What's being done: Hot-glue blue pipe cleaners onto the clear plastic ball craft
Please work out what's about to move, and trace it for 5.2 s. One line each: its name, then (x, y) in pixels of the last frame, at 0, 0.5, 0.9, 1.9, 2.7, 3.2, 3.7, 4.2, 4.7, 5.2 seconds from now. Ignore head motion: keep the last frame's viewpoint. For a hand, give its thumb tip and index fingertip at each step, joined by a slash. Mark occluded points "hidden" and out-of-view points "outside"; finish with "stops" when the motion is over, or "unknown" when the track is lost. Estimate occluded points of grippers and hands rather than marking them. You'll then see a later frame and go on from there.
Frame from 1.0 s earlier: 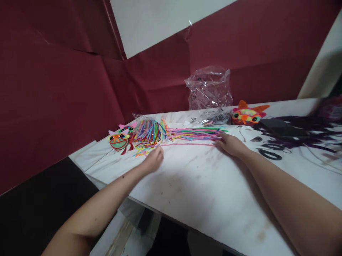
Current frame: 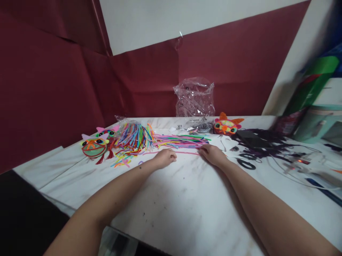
pink pipe cleaner: (179, 152) (176, 152) (178, 132) (191, 112) (190, 129) (189, 129) (188, 130) (187, 130) hidden hidden
right hand: (200, 150)/(199, 151) (197, 151)/(197, 153) (205, 141)/(204, 144) (213, 134)/(213, 133) (210, 137)/(210, 137) (210, 140)/(211, 140) (212, 141)/(214, 140) (212, 140)/(213, 139) (210, 140)/(211, 143) (211, 144)/(210, 147)

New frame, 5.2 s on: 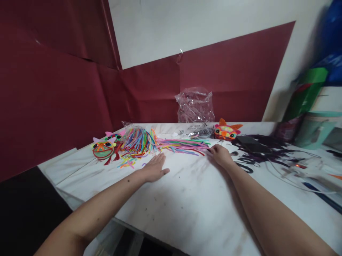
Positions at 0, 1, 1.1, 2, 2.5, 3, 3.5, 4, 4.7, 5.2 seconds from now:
pink pipe cleaner: hidden hidden hidden hidden hidden (169, 164) (167, 158) (164, 158) (160, 157) (158, 156)
left hand: (172, 173)/(169, 160) (174, 164)/(167, 155) (181, 176)/(175, 163) (186, 201)/(188, 181) (149, 150)/(149, 150) (171, 163)/(172, 165) (166, 159)/(166, 164) (165, 158)/(166, 163) (163, 156)/(163, 161) (162, 155)/(163, 159)
right hand: (211, 148)/(210, 151) (209, 148)/(208, 150) (208, 149)/(207, 150) (211, 149)/(210, 152) (209, 143)/(212, 149) (182, 158)/(187, 163) (181, 157)/(183, 162) (179, 156)/(178, 152) (180, 156)/(187, 165) (182, 154)/(189, 164)

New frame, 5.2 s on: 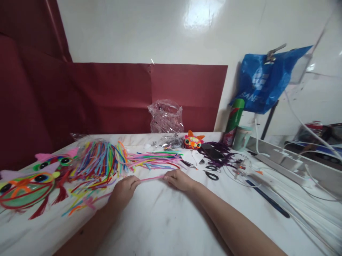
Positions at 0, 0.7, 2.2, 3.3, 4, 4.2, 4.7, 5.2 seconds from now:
pink pipe cleaner: (134, 183) (126, 191) (127, 189) (141, 189) (147, 184) (149, 188) (151, 181) (154, 169)
left hand: (139, 180)/(140, 184) (146, 185)/(148, 188) (140, 184)/(142, 188) (140, 188)/(139, 193) (137, 188)/(134, 194) (138, 193)/(134, 199) (136, 186)/(134, 191) (130, 173)/(130, 177)
right hand: (163, 176)/(171, 185) (156, 183)/(155, 188) (162, 181)/(163, 187) (165, 181)/(166, 186) (171, 175)/(171, 180) (170, 177)/(174, 182) (171, 174)/(171, 178) (172, 169)/(172, 173)

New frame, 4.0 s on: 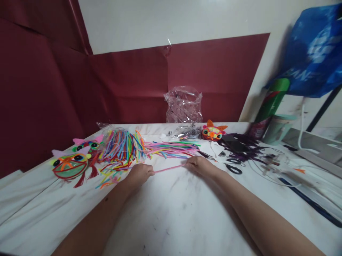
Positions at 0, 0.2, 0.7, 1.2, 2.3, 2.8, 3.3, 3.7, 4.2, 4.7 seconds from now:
pink pipe cleaner: (167, 169) (169, 173) (171, 167) (173, 155) (198, 176) stops
orange-eared lion head craft: (212, 132) (212, 132) (212, 132) (212, 132) (211, 130) (221, 106) (154, 159) (154, 160) (159, 161) (174, 151)
left hand: (153, 173)/(151, 178) (154, 177)/(151, 182) (153, 171)/(151, 175) (147, 159)/(146, 163) (161, 168)/(161, 168) (161, 169)/(161, 167) (155, 166)/(155, 152) (146, 162)/(156, 152) (150, 167)/(158, 151) (153, 158)/(151, 164)
right hand: (186, 164)/(186, 168) (185, 166)/(189, 171) (187, 162)/(186, 167) (187, 158)/(187, 162) (219, 122)/(220, 121) (235, 96)/(232, 100) (166, 140)/(168, 143) (179, 139)/(168, 146) (164, 172)/(160, 154) (183, 150)/(177, 148)

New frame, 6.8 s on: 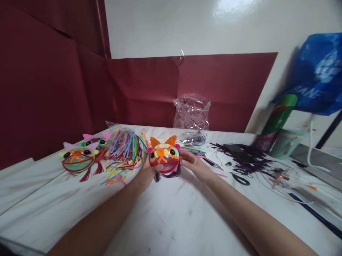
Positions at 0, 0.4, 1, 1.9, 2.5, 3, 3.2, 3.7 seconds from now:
orange-eared lion head craft: (164, 159) (172, 162) (160, 150) (65, 181) (64, 175) (56, 177) stops
left hand: (164, 166)/(159, 150) (173, 182)/(166, 158) (93, 209)/(98, 197) (45, 200)/(22, 190) (62, 188)/(16, 178) (114, 168)/(116, 162) (140, 168)/(141, 165) (169, 179)/(167, 184)
right hand: (181, 161)/(178, 155) (179, 174)/(172, 160) (146, 152)/(145, 147) (67, 199)/(80, 183) (161, 188)/(169, 188) (183, 182)/(189, 190) (180, 183)/(186, 191) (182, 179)/(179, 180)

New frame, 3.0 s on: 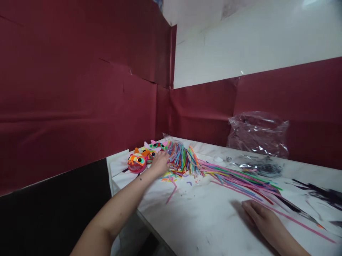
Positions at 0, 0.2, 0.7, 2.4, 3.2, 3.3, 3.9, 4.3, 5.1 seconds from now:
green pipe cleaner: (260, 181) (260, 181) (260, 181) (239, 169) (245, 163) (243, 163) (190, 155) (190, 155) hidden
left hand: (173, 165)/(174, 161) (193, 171)/(194, 169) (221, 193)/(218, 196) (216, 193)/(215, 194) (220, 199)/(216, 196) (220, 200)/(216, 197) (222, 202)/(217, 197) (222, 202)/(218, 195) (216, 192)/(217, 192)
right hand: (239, 201)/(248, 215) (236, 201)/(243, 214) (239, 195)/(234, 197) (255, 171)/(257, 168) (256, 167)/(253, 169) (257, 167)/(254, 170) (197, 166)/(190, 163) (201, 166)/(194, 165) (199, 167)/(195, 165)

